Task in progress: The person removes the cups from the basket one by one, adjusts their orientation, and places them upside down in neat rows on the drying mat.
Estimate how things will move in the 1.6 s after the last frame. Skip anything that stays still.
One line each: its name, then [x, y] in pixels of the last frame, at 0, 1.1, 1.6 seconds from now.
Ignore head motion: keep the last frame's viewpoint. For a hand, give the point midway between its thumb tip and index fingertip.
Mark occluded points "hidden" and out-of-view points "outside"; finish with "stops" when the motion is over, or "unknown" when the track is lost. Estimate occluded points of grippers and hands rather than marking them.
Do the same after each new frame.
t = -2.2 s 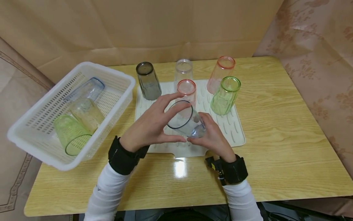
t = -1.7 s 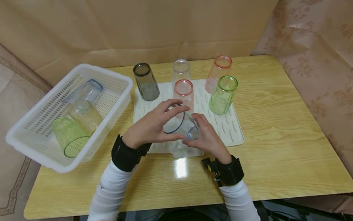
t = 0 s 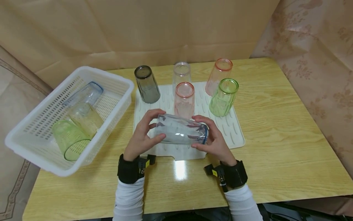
clear blue cup: [181, 130] [165, 117] [151, 113]
left hand: [165, 124] [140, 122] [130, 125]
right hand: [195, 133] [179, 119] [157, 113]

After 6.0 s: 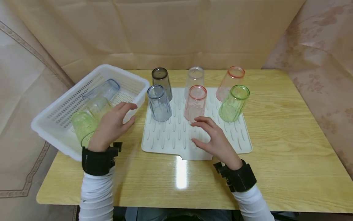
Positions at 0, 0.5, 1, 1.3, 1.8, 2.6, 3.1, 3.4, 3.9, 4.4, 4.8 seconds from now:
clear yellow cup: [100, 108] [100, 108] [100, 108] [100, 108] [100, 108] [100, 108] [117, 113] [117, 114] [117, 112] [119, 108] [129, 103]
left hand: [136, 113] [110, 113] [109, 115] [109, 117] [111, 119] [113, 120] [113, 122] [114, 122] [110, 119] [107, 115] [113, 112]
right hand: [192, 133] [194, 136] [195, 136] [196, 136] [205, 134] [208, 138] stops

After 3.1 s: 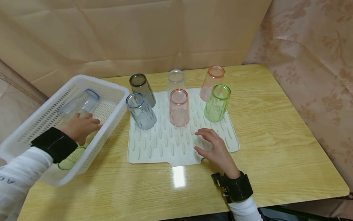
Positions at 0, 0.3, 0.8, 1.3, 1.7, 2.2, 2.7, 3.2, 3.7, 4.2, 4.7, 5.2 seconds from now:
clear yellow cup: [87, 132] [87, 133] [85, 132] [82, 129] [87, 126] [93, 126] [103, 129] [125, 136] [141, 142] [157, 147] [168, 150] [173, 149]
left hand: [93, 135] [94, 135] [89, 134] [84, 130] [89, 127] [95, 130] [105, 139] [127, 142] [142, 145] [158, 148] [170, 148] [174, 147]
right hand: [196, 142] [196, 142] [196, 142] [195, 142] [195, 142] [195, 142] [194, 143] [190, 144] [187, 145] [178, 150] [173, 151] [173, 148]

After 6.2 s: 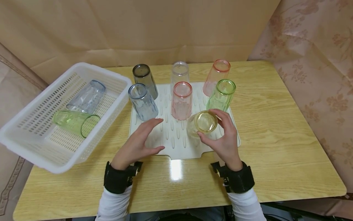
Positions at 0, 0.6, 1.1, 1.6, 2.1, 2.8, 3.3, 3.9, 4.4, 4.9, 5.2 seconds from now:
clear yellow cup: [201, 125] [215, 121] [225, 119] [228, 120] stops
left hand: [163, 135] [149, 132] [146, 133] [146, 134] [146, 134] [128, 131] [110, 123] [82, 103] [78, 96] [84, 95] [83, 93]
right hand: [205, 122] [220, 117] [231, 114] [234, 114] [236, 113] [238, 113] [235, 109] [224, 111] [206, 119] [194, 122] [190, 125]

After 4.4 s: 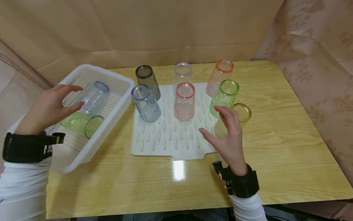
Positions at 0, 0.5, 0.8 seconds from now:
right hand: [208, 120] [196, 123] [193, 126]

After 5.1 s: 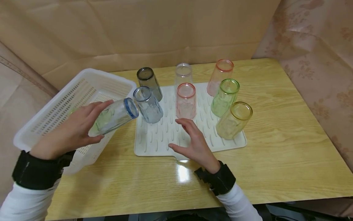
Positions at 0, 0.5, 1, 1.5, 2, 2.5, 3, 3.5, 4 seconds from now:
clear blue cup: [113, 117] [124, 120] [137, 127] [145, 129] [151, 131] [156, 132] [160, 133] [166, 132] [182, 127]
left hand: [109, 121] [118, 124] [133, 131] [140, 133] [145, 135] [149, 136] [154, 137] [154, 135] [150, 138]
right hand: [173, 133] [168, 133] [167, 133] [161, 132] [161, 129] [163, 128] [166, 128] [173, 127] [185, 122]

